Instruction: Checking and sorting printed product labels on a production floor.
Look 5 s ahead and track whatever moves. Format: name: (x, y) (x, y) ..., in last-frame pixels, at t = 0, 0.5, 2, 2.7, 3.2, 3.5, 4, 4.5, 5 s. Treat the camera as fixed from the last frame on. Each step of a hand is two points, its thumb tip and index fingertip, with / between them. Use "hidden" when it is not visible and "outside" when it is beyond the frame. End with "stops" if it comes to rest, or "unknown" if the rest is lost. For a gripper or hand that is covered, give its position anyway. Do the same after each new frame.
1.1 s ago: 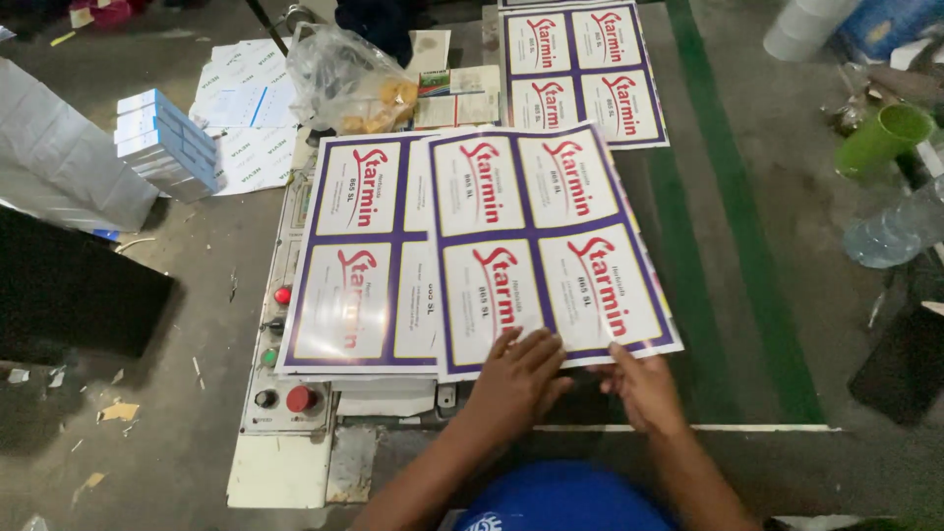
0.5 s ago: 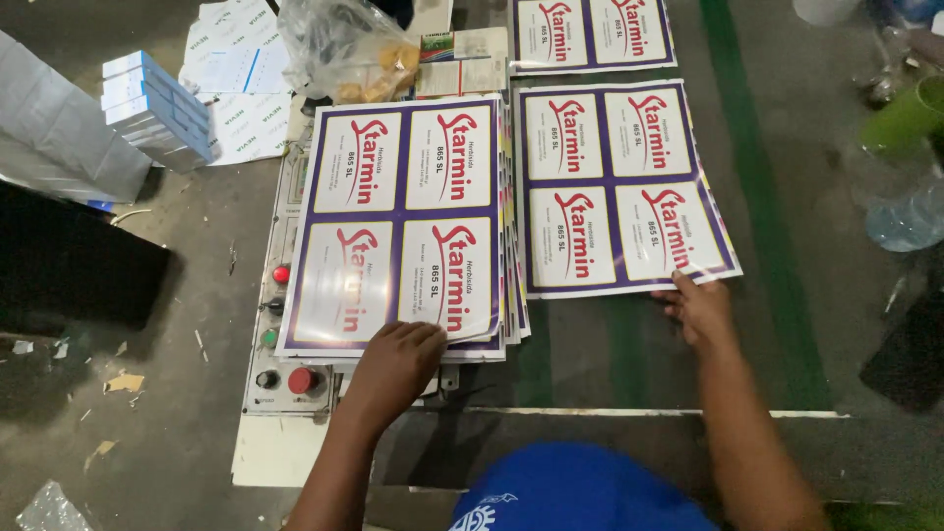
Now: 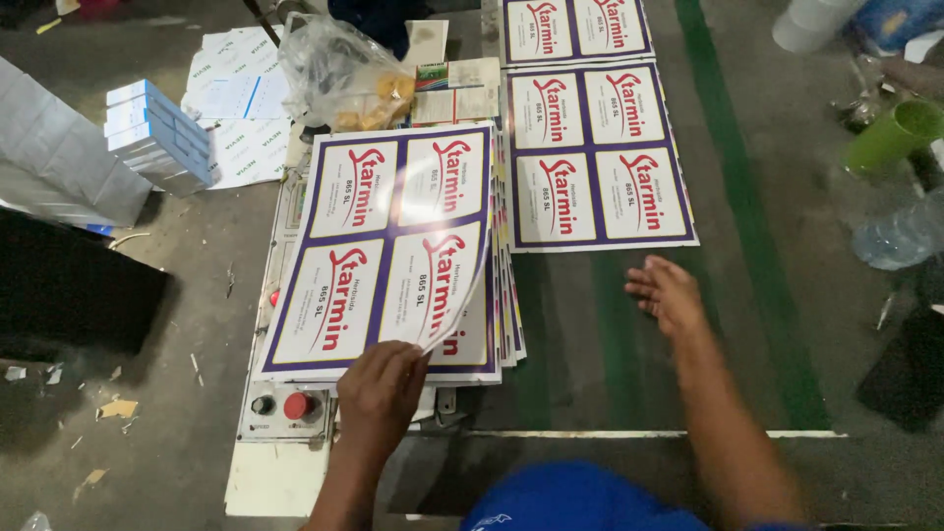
purple Starmin label sheet: (391, 240) (511, 296) (610, 184) (610, 184) (610, 184) (610, 184) (610, 184) hidden hidden
purple Starmin label sheet: hidden (377, 257) (432, 270) (603, 300) (625, 286) (618, 262) (628, 227) stops
purple Starmin label sheet: hidden hidden hidden (398, 255) (404, 259) (406, 265) (469, 298) (567, 319) (643, 317)
purple Starmin label sheet: hidden hidden hidden hidden hidden hidden (407, 311) (407, 311) (440, 303)
left hand: (419, 353)/(414, 348) (584, 424)/(579, 395) (498, 385)/(495, 374) (477, 396)/(463, 354) (443, 375)/(440, 367) (438, 372)/(434, 366) (546, 414)/(544, 403) (491, 391)/(485, 368) (442, 379)/(443, 368)
right hand: (652, 265)/(648, 259) (598, 384)/(589, 375) (628, 342)/(621, 330) (709, 395)/(704, 391) (711, 385)/(707, 378) (686, 347)/(684, 340) (606, 398)/(597, 376) (688, 409)/(680, 403) (739, 434)/(733, 425)

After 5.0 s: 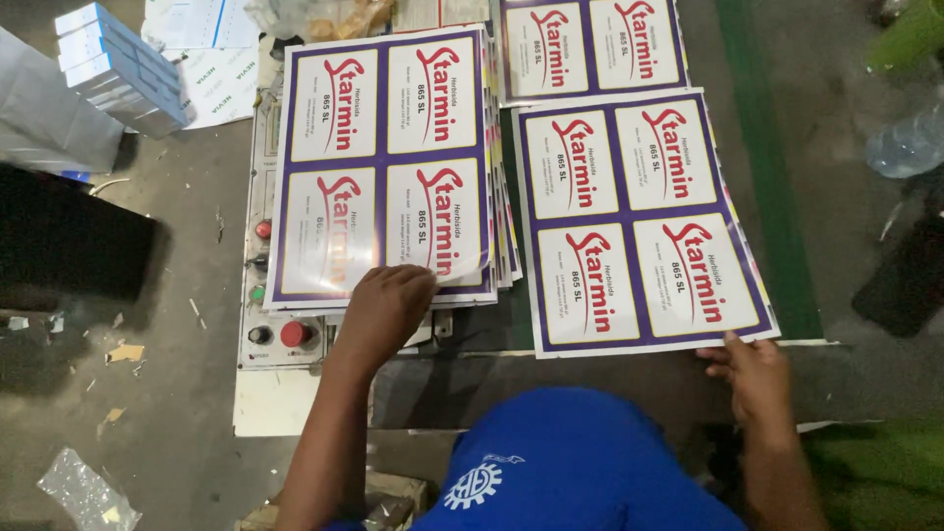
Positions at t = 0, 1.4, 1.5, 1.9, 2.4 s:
purple Starmin label sheet: (634, 218) (596, 57) stops
purple Starmin label sheet: (383, 162) (567, 218) (604, 208) (644, 230) (613, 205)
left hand: (430, 294)/(430, 283) (491, 305)/(488, 283) (471, 311)/(456, 272) (440, 290)/(439, 282) (451, 289)/(447, 286)
right hand: (729, 333)/(724, 325) (660, 322)/(653, 313) (687, 325)/(683, 316) (725, 348)/(722, 341) (685, 319)/(679, 312)

